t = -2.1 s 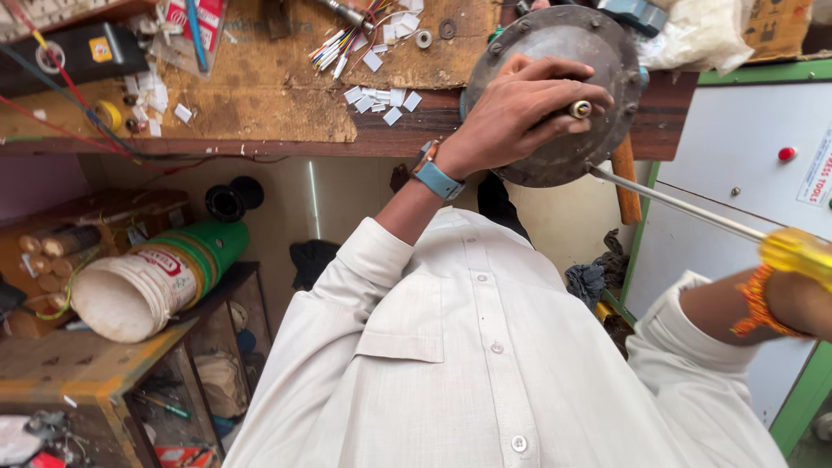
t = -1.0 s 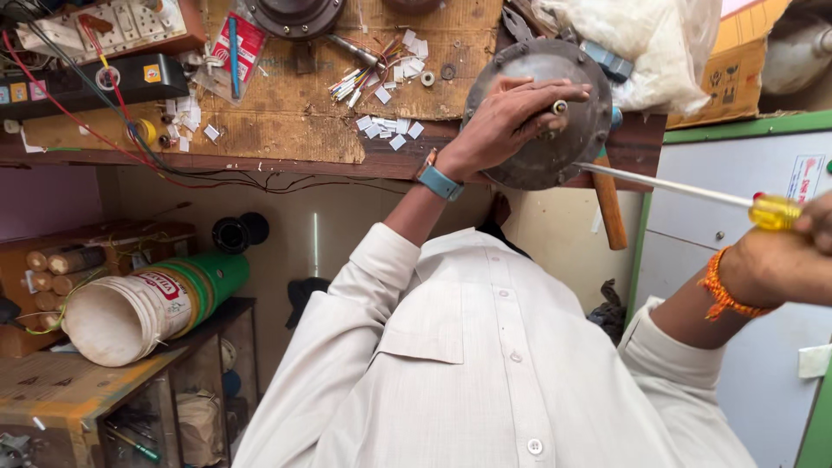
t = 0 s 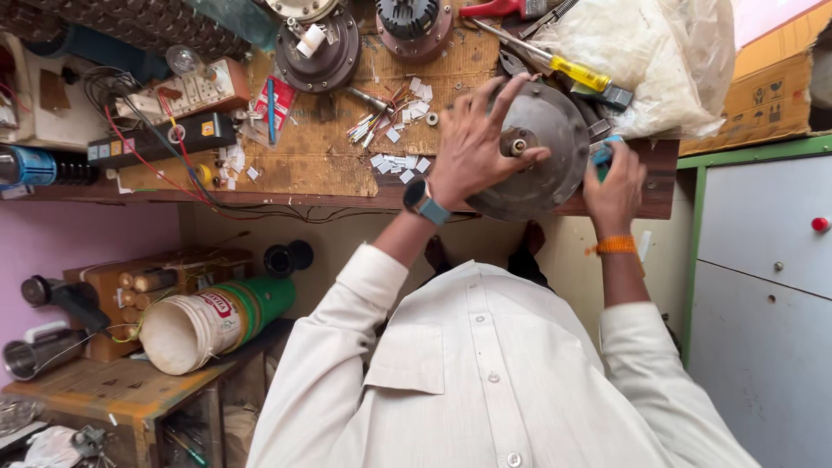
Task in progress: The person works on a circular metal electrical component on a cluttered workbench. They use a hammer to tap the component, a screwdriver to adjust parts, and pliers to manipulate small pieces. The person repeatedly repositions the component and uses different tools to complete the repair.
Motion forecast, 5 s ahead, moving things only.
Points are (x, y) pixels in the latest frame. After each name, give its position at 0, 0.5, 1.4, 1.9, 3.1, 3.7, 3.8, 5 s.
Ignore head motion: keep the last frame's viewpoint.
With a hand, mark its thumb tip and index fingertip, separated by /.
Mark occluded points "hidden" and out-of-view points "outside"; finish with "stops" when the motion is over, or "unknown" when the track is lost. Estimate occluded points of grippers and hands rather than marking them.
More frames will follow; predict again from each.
round grey metal fan motor housing: (523, 148) (522, 156) (513, 152) (509, 143) (506, 142) (507, 140) (508, 136) (495, 139)
blue-headed hammer with wooden handle: (603, 175) (673, 264) (632, 279) (609, 281) (632, 254) (595, 231) (596, 237) (664, 228)
left hand: (547, 161)/(525, 78) (544, 152)/(517, 88) (536, 142)/(510, 81) (517, 145)/(533, 104) (501, 146)/(516, 106) (516, 141)/(518, 123) (520, 138)/(506, 118) (497, 152)/(497, 89)
right hand: (586, 154)/(618, 124) (704, 218)/(720, 212) (654, 232)/(710, 230) (633, 238)/(694, 224) (661, 212)/(733, 206) (614, 187)/(712, 173) (599, 190)/(687, 165) (677, 190)/(732, 192)

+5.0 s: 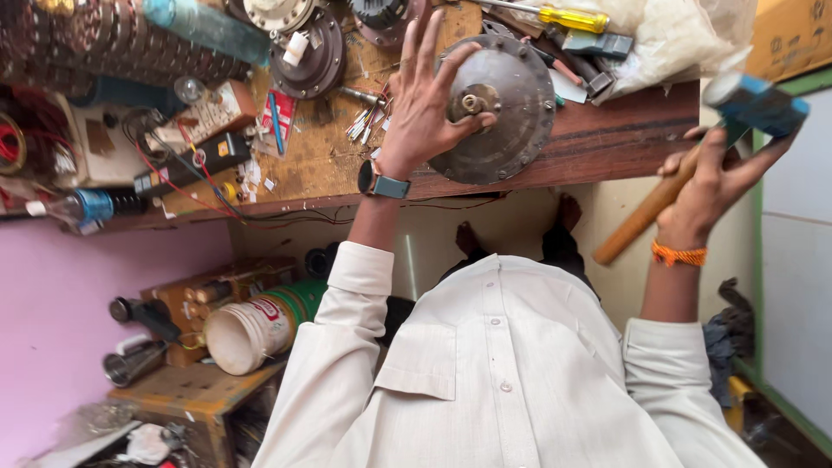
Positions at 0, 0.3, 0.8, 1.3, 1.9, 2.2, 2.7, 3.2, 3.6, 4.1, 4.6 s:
blue-headed hammer with wooden handle: (682, 175) (589, 193) (615, 197) (664, 223) (622, 169) (625, 161) (684, 188) (704, 221) (642, 203) (640, 162) (639, 162)
left hand: (491, 123)/(476, 56) (499, 117)/(472, 39) (503, 129)/(505, 65) (492, 126)/(499, 73) (488, 142)/(440, 39) (499, 141)/(442, 35) (509, 118)/(516, 81) (502, 117)/(498, 96) (493, 122)/(498, 89) (494, 125)/(492, 90) (445, 132)/(428, 129)
right hand: (708, 132)/(780, 123) (587, 153)/(654, 112) (620, 158)/(689, 135) (692, 194)/(754, 195) (662, 142)/(752, 119) (676, 118)/(748, 95) (700, 156)/(812, 130) (716, 187)/(809, 172) (627, 158)/(669, 115) (624, 107)/(636, 75) (589, 26)/outside

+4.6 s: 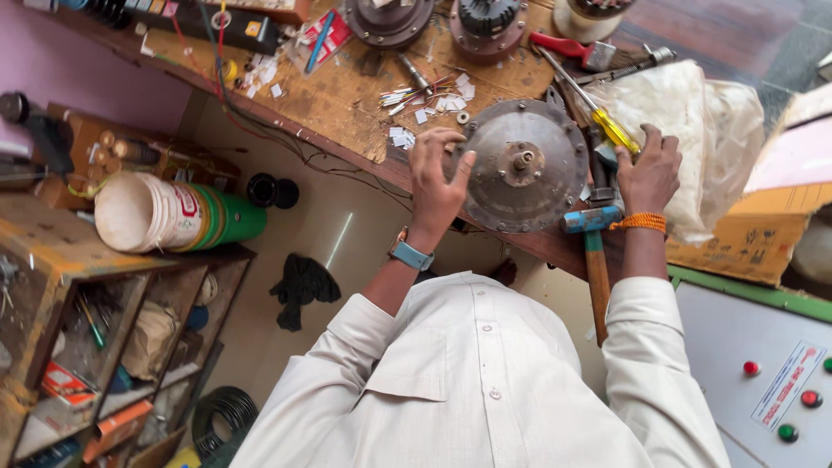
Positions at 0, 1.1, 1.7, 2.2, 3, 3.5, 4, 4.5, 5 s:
round grey metal fan motor housing: (520, 165) (520, 157) (518, 158) (517, 157) (506, 145) (499, 130) (501, 133) (524, 128) (513, 148)
long yellow-handled screwdriver: (593, 109) (777, 84) (742, 100) (662, 69) (594, 5) (652, 78) (811, 124) (669, 144) (664, 136)
left hand: (474, 155)/(462, 143) (561, 99)/(578, 92) (572, 117)/(585, 107) (569, 117)/(583, 107) (559, 115)/(570, 104) (552, 183)/(560, 159) (562, 188)/(556, 171) (520, 164)/(538, 138) (467, 146)/(458, 132)
right hand: (622, 147)/(642, 127) outside outside (823, 47)/(793, 38) (736, 11)/(736, 4) (753, 26)/(746, 24) outside (761, 157)/(765, 152) (552, 162)/(573, 140)

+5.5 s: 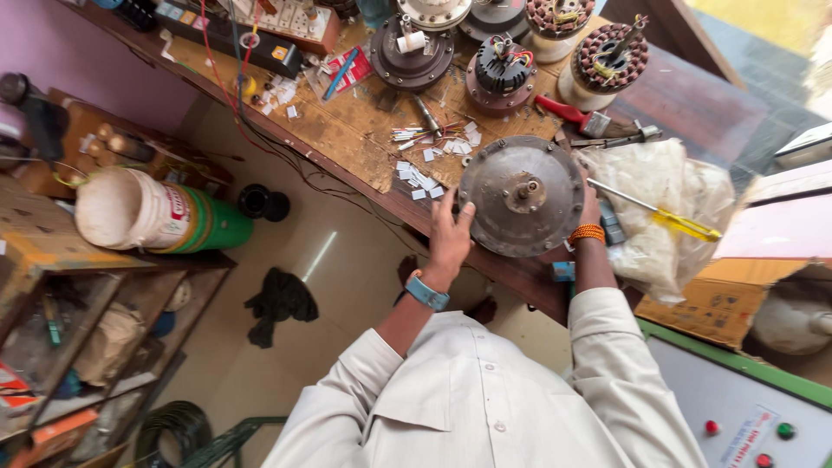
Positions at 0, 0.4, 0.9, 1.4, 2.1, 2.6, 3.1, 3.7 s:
round grey metal fan motor housing: (521, 198) (503, 188) (503, 188) (499, 181) (498, 194) stops
pliers with pink and black handles: (566, 170) (566, 170) (589, 155) (739, 264) (644, 318) (687, 297) (672, 291) (567, 269)
left hand: (471, 204)/(456, 184) (469, 143)/(484, 124) (458, 185)/(464, 173) (456, 160)/(453, 151) (505, 83)/(519, 79) (351, 165)/(392, 164) (446, 208)/(465, 199) (451, 247)/(458, 237)
right hand: (556, 179)/(579, 153) (565, 195)/(630, 158) (644, 156)/(643, 163) (723, 311)/(729, 249) (634, 320)/(632, 305) (675, 282)/(658, 260) (622, 291)/(655, 264) (572, 306)/(575, 252)

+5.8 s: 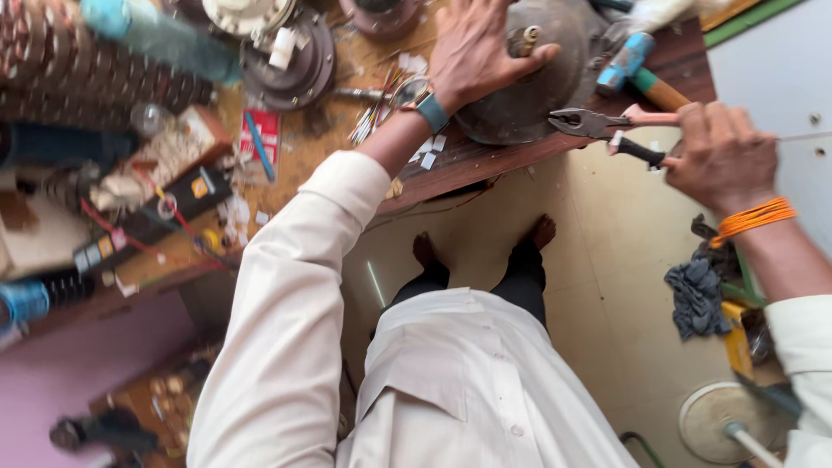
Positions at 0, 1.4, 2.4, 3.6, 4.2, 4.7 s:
pliers with pink and black handles: (621, 127) (739, 254) (732, 161) (608, 92) (594, 89) (587, 86)
right hand: (688, 141)/(700, 133) (728, 249)/(730, 235) (716, 200)/(712, 169) (660, 113)/(631, 65) (658, 69)/(643, 44) (643, 52)/(646, 35)

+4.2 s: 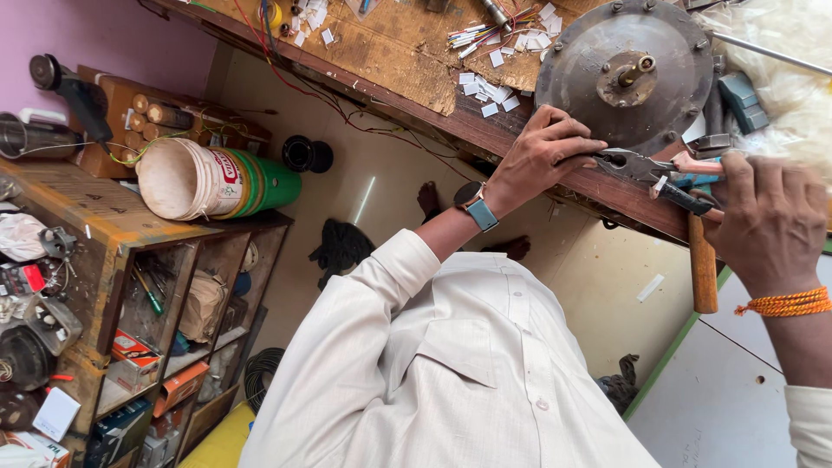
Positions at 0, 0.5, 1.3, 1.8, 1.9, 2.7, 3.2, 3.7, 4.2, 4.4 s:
round grey metal fan motor housing: (625, 78) (635, 78) (632, 102) (642, 104) (637, 101) (619, 103) (608, 99) (613, 97) (622, 112) (627, 97)
pliers with pink and black handles: (666, 177) (663, 170) (642, 221) (644, 230) (638, 250) (584, 355) (611, 248) (617, 174) (631, 184) (637, 188)
left hand: (593, 166)/(604, 144) (601, 128)/(630, 31) (666, 95)/(678, 12) (689, 117)/(704, 31) (680, 119)/(715, 59) (628, 97)/(651, 85) (618, 93)/(628, 81) (642, 101)/(679, 24) (651, 123)/(693, 14) (655, 99)/(644, 19)
right hand: (725, 206)/(735, 173) (729, 182)/(744, 169) (640, 272)/(660, 263) (608, 275)/(661, 270) (593, 292)/(652, 279) (577, 352)/(587, 342) (605, 250)/(593, 245) (617, 151)/(643, 138) (649, 116)/(660, 108) (663, 135)/(661, 131)

